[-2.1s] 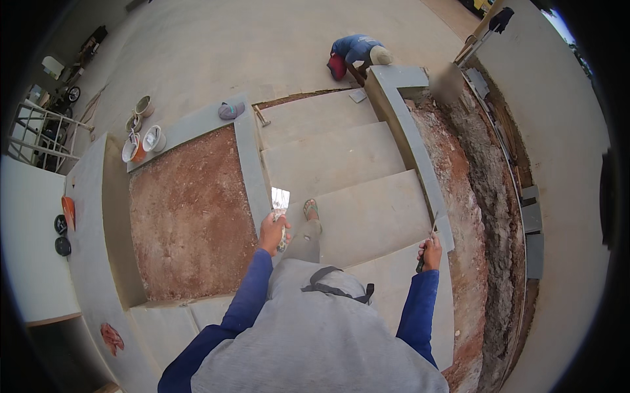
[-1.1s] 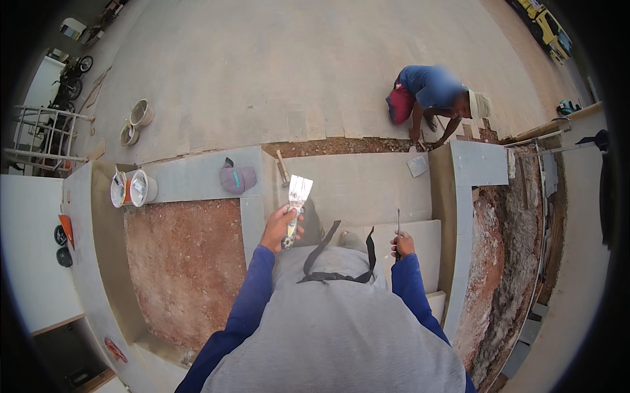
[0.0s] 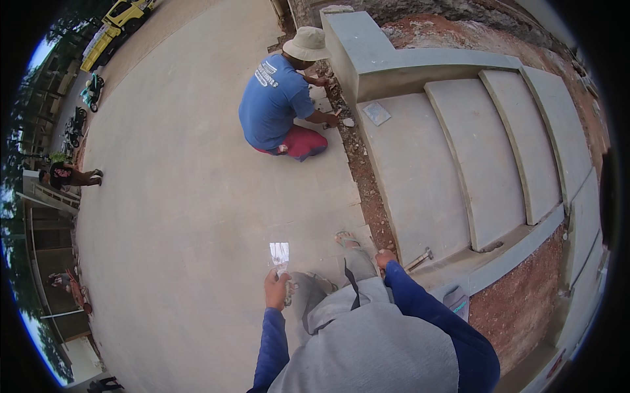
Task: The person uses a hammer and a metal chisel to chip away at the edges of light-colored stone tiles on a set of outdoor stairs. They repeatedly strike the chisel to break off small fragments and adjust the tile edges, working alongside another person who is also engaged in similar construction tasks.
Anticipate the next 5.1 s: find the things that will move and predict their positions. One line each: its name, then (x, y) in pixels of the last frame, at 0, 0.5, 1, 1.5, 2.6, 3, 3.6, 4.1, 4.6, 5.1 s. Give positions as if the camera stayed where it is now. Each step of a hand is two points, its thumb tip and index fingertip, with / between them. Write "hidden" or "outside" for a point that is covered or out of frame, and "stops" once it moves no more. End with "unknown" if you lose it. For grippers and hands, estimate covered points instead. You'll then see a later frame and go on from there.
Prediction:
metal putty knife (scraper): (281, 263) (282, 261) (340, 273) (374, 258) stops
wooden-handled hammer: (419, 259) (419, 259) (419, 259) (419, 259) (419, 258) (402, 272) (384, 272) stops
green-handled screwdriver: hidden (357, 328) (381, 307) (400, 295) stops
left hand: (287, 270)/(287, 268) (280, 271)/(281, 268) (340, 278)/(340, 274) (367, 262)/(368, 257) (366, 266)/(366, 262) (367, 267)/(368, 262) (367, 265)/(367, 262) (368, 264)/(367, 261) stops
right hand: (377, 252)/(377, 257) (350, 333)/(352, 333) (377, 316)/(381, 313) (402, 280)/(409, 276) (407, 260)/(414, 258) (393, 279)/(397, 275) (382, 280)/(389, 275) (383, 278)/(390, 273) stops

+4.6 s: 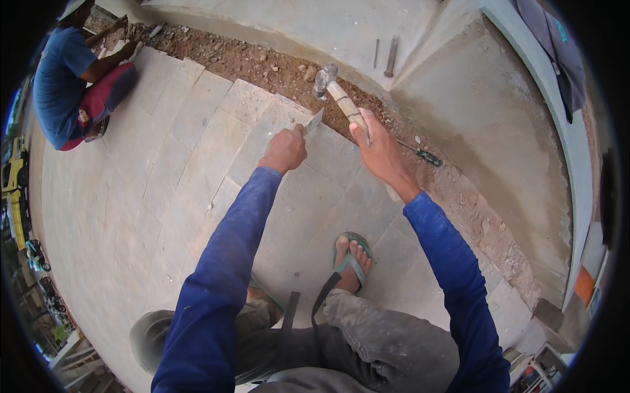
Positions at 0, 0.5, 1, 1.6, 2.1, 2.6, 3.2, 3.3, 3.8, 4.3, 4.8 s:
metal putty knife (scraper): (310, 127) (311, 126) (312, 123) (310, 127) (312, 117) (356, 160) (359, 165) (358, 164) (360, 166) (361, 163) (333, 172)
wooden-handled hammer: (346, 106) (346, 116) (352, 106) (345, 115) (381, 118) (418, 162) (409, 173) (402, 171) (396, 170) (400, 169) (420, 189)
left hand: (300, 143)/(296, 137) (301, 142)/(296, 135) (300, 142)/(297, 135) (299, 145)/(295, 139) (303, 136)/(296, 128) (347, 180)/(343, 168) (350, 185)/(348, 178) (350, 184)/(348, 177) (351, 185)/(349, 179) (353, 183)/(350, 175) (341, 191)/(335, 190)
right hand: (355, 126)/(364, 108) (355, 128)/(363, 113) (354, 128)/(363, 113) (352, 128)/(358, 113) (384, 133)/(394, 119) (412, 178)/(417, 170) (405, 192)/(418, 173) (399, 192)/(410, 172) (396, 191)/(406, 172) (401, 188)/(410, 169) (418, 202)/(422, 189)

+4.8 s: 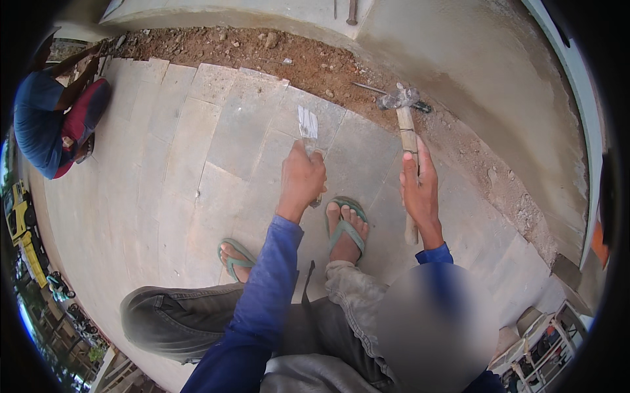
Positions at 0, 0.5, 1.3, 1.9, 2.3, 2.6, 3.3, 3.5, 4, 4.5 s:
metal putty knife (scraper): (309, 134) (311, 160) (295, 136) (288, 128) (289, 129) (290, 129) (293, 127) stops
wooden-handled hammer: (408, 138) (383, 144) (360, 110) (327, 109) (303, 120) (301, 114) (308, 108) (305, 111) (306, 119) (304, 121)
left hand: (320, 153)/(315, 153) (316, 178)/(313, 174) (327, 151)/(298, 146) (319, 132)/(293, 135) (322, 134)/(294, 136) (322, 135)/(294, 136) (326, 132)/(296, 135) stops
right hand: (406, 152)/(411, 138) (384, 160)/(390, 145) (358, 133)/(366, 112) (332, 126)/(333, 101) (313, 130)/(307, 108) (312, 124)/(304, 103) (318, 119)/(307, 97) (318, 120)/(309, 99) (315, 126)/(308, 104) (314, 128)/(305, 105)

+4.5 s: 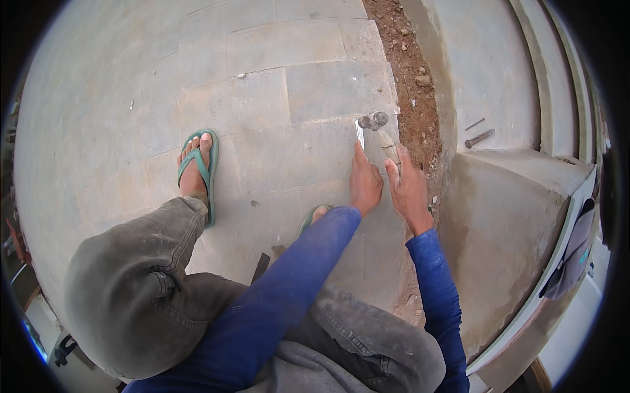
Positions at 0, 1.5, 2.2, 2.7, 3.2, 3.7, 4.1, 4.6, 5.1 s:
metal putty knife (scraper): (360, 138) (364, 178) (363, 179) (362, 181) (364, 179) (372, 168) (366, 169) stops
wooden-handled hammer: (389, 149) (418, 206) (396, 198) (397, 196) (398, 190) (439, 204) (441, 208) (433, 201) (409, 188)
left hand: (371, 167)/(354, 143) (377, 207)/(359, 185) (377, 210)/(359, 187) (375, 212)/(358, 189) (379, 212)/(359, 189) (397, 202)/(368, 183) (381, 202)/(360, 178) stops
right hand: (390, 162)/(400, 143) (412, 217)/(423, 201) (390, 210)/(402, 190) (391, 208)/(404, 188) (396, 206)/(407, 188) (435, 214)/(439, 203) (436, 217)/(439, 208) (429, 211)/(433, 203) (406, 199)/(417, 183)

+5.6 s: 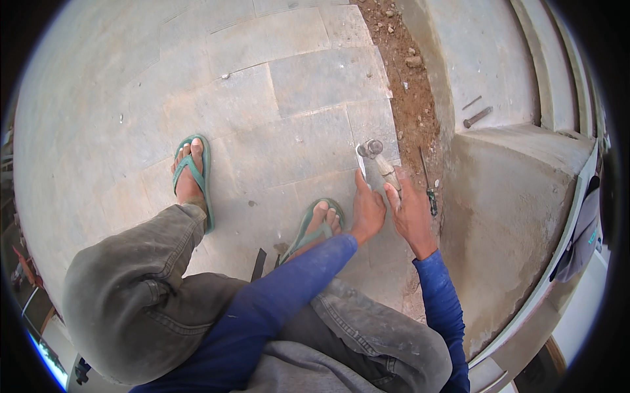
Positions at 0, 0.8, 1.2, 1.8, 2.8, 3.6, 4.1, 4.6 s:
metal putty knife (scraper): (360, 163) (362, 162) (360, 166) (359, 166) (401, 57) (373, 128) (364, 142) (358, 147)
wooden-handled hammer: (387, 172) (400, 180) (391, 183) (385, 178) (376, 236) (377, 226) (297, 201) (301, 205)
left hand: (375, 194)/(355, 170) (374, 191)/(354, 167) (372, 193)/(354, 170) (372, 193)/(354, 170) (416, 60)/(411, 50) (362, 111)/(370, 124) (354, 126)/(361, 136) (350, 128)/(359, 135)
right hand: (391, 186)/(400, 166) (392, 191)/(403, 170) (389, 194)/(399, 174) (386, 193)/(398, 172) (375, 237)/(374, 234) (376, 218)/(365, 228) (297, 193)/(287, 193) (300, 200)/(298, 204)

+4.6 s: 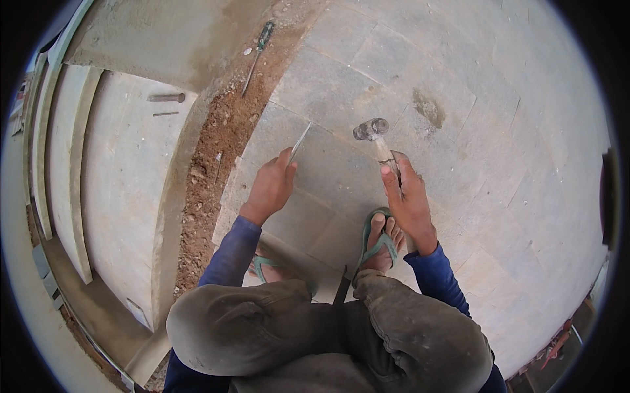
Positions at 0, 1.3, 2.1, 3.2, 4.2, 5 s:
metal putty knife (scraper): (299, 143) (303, 139) (302, 138) (305, 136) (287, 104) (297, 110)
wooden-handled hammer: (387, 158) (336, 135) (331, 133) (332, 182) (414, 146) (406, 117)
left hand: (293, 165)/(290, 151) (296, 165)/(289, 160) (296, 167)/(289, 162) (293, 168)/(295, 150) (309, 122)/(286, 115) (330, 119)/(301, 118)
right hand: (384, 167)/(387, 157) (336, 145)/(343, 128) (333, 147)/(342, 130) (332, 163)/(324, 173) (411, 143)/(406, 143) (402, 113)/(397, 112)

